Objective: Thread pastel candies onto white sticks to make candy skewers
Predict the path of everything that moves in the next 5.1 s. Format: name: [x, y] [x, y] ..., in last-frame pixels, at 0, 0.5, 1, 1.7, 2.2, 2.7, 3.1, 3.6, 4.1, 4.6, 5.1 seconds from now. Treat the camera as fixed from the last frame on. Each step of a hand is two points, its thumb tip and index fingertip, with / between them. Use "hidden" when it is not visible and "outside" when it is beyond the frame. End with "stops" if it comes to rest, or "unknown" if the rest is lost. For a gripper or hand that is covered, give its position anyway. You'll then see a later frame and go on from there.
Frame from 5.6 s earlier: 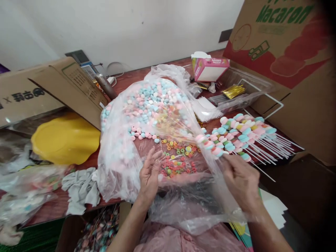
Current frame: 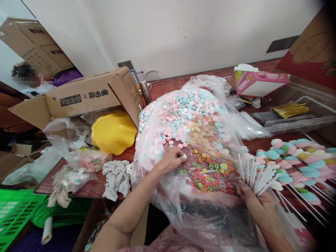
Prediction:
bunch of white sticks: [255, 179] [250, 176] [221, 184] [226, 188] [222, 188] [229, 185] [239, 178] [233, 187] [225, 191] [223, 193] [224, 190]
blue and pink round candy: [183, 157] [184, 159] [193, 161] [196, 166] [200, 167] [215, 181] [227, 173] [220, 179] [213, 183] stops
orange candy ring: hidden hidden hidden hidden hidden hidden hidden [204, 163] [197, 169] [197, 170] [202, 176]
left hand: [185, 158]/[183, 160] [184, 159]/[186, 161] [196, 163]/[194, 154] [199, 169]/[195, 162] [197, 176]/[209, 169] [211, 186]/[218, 175] [199, 158]/[202, 159] [206, 163]/[205, 159] [199, 172]/[196, 169] [197, 171]/[195, 168] [203, 178]/[200, 175]
right hand: [238, 182]/[239, 191] [235, 181]/[238, 192] [221, 194]/[219, 200] [221, 196]/[220, 207] [217, 197]/[208, 190] [219, 190]/[217, 199] [234, 186]/[232, 194] [231, 194]/[221, 187] [226, 200]/[215, 193] [226, 201]/[213, 192] [223, 198]/[213, 197]

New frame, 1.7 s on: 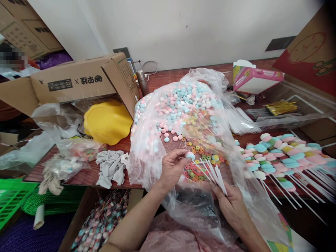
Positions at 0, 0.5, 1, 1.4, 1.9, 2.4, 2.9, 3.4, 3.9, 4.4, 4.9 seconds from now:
bunch of white sticks: [216, 177] [212, 177] [219, 174] [229, 168] [222, 176] [215, 179] [213, 181] [214, 178] [210, 182] [208, 182] [214, 175]
blue and pink round candy: [190, 156] [193, 157] [206, 170] [218, 163] [211, 169] [205, 172] [203, 173] [204, 173] [202, 176] [200, 176] [207, 172]
orange candy ring: hidden hidden hidden hidden [197, 154] [190, 159] [190, 159] [194, 165] [191, 164] [190, 163] [203, 168]
left hand: [192, 159]/[189, 152] [190, 165]/[202, 159] [202, 174]/[210, 164] [193, 150]/[195, 151] [199, 154]/[199, 150] [192, 161]/[189, 158] [190, 160]/[189, 157] [195, 166]/[193, 164] [191, 165]/[190, 163] [190, 165]/[185, 157] [201, 166]/[197, 155]
right hand: [211, 184]/[210, 194] [207, 185]/[199, 179] [209, 179]/[207, 187] [223, 175]/[221, 182] [220, 182]/[212, 177] [215, 187]/[205, 181] [215, 188]/[204, 180] [213, 185]/[204, 185] [213, 188]/[203, 183] [212, 188]/[201, 185] [212, 182]/[205, 177]

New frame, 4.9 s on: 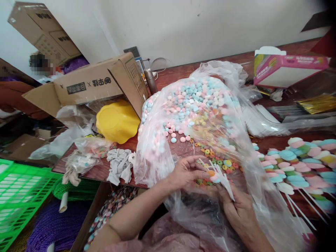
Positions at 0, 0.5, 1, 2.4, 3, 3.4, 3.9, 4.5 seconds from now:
bunch of white sticks: [225, 183] [237, 182] [233, 182] [219, 181] [218, 189] [211, 193] [214, 192] [216, 187]
blue and pink round candy: [216, 178] [226, 177] [223, 177] [214, 175] [215, 183] [212, 185] [210, 185] hidden
orange candy ring: [212, 174] [221, 172] [218, 171] [207, 169] hidden hidden hidden hidden
blue and pink round candy: hidden hidden [183, 139] [188, 156] [192, 167] [193, 170] [195, 172] hidden
left hand: [208, 173]/[205, 160] [173, 142]/[176, 144] [182, 140]/[182, 143] [193, 159]/[191, 151] [196, 172]/[192, 163] [193, 174]/[201, 171] [191, 175]/[201, 167] [199, 178]/[211, 176]
right hand: [221, 190]/[214, 184] [230, 188]/[228, 194] [229, 189]/[221, 180] [225, 189]/[213, 178] [231, 202]/[215, 189] [230, 206]/[215, 194] [226, 203]/[210, 191] [215, 191]/[204, 187]

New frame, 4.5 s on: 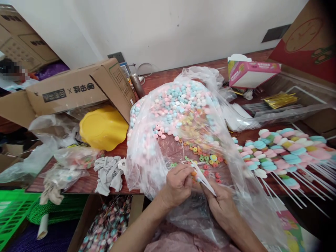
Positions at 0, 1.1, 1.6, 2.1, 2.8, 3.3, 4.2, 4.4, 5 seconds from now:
bunch of white sticks: [205, 181] [209, 175] [206, 178] [206, 178] [210, 172] [210, 175] stops
blue and pink round candy: hidden [195, 163] [192, 165] [196, 170] [199, 165] stops
yellow-green candy ring: hidden [187, 155] [184, 161] [192, 165] [195, 162] stops
left hand: [189, 175]/[199, 171] [191, 159]/[186, 152] [184, 165]/[188, 160] [192, 166]/[184, 149] [156, 136]/[157, 138] [161, 136]/[164, 137] [159, 138]/[165, 137] [163, 136]/[165, 139] [163, 141]/[163, 143]
right hand: [204, 185]/[194, 183] [212, 181]/[204, 178] [209, 184]/[200, 180] [207, 185]/[197, 181] [212, 179]/[204, 175] [213, 181]/[204, 181] stops

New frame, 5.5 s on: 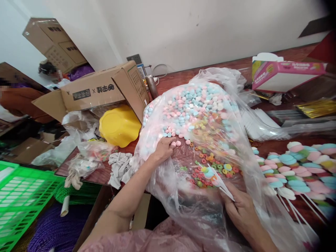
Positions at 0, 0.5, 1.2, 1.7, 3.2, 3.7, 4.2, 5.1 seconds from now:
bunch of white sticks: [222, 185] [224, 189] [223, 194] [227, 194] [218, 190] [217, 194] [213, 189] outside
orange candy ring: hidden [212, 183] [210, 187] [210, 186] [206, 182] [206, 185] [203, 183] hidden
blue and pink round candy: [209, 173] [207, 177] [205, 181] [205, 179] [202, 177] [201, 180] [200, 178] hidden
yellow-green candy ring: [204, 170] [202, 174] [200, 178] [199, 176] hidden [197, 177] [196, 175] hidden
pink round candy: [174, 143] [191, 162] [192, 167] [191, 168] [194, 168] [193, 172] [193, 172] hidden
left hand: [174, 144]/[176, 148] [194, 164]/[193, 157] [194, 171]/[191, 163] [192, 174]/[197, 171] [193, 175]/[200, 177] [194, 168]/[200, 168] [196, 170]/[196, 168] [193, 179]/[195, 177]
right hand: [224, 191]/[214, 184] [221, 194]/[214, 198] [218, 200]/[221, 214] [220, 200]/[220, 212] [219, 198]/[208, 191] [224, 203]/[214, 199] [220, 199]/[208, 194] outside

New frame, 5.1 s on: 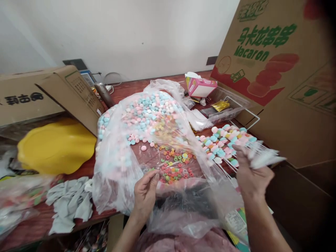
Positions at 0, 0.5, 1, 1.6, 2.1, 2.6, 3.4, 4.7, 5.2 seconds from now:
bunch of white sticks: [262, 156] [205, 167] [213, 168] [212, 169] [187, 175] [179, 181] [179, 181] [201, 163] [190, 179]
pink round candy: hidden [140, 150] [141, 146] [141, 143] [155, 165] [155, 168] [160, 167] [191, 161] [183, 169]
left hand: [158, 175]/[161, 174] [147, 158]/[151, 160] [145, 150]/[145, 152] [140, 144]/[141, 144] [160, 167]/[156, 161] [159, 171]/[156, 165] [162, 173]/[161, 164] [168, 157]/[169, 158] [167, 167]/[163, 163]
right hand: [238, 153]/[233, 147] [191, 170]/[188, 168] [195, 169]/[192, 168] [193, 169]/[192, 171] [187, 182]/[180, 185] [186, 186]/[174, 181] [175, 187]/[167, 184] [194, 168]/[190, 167] [195, 180]/[184, 172]

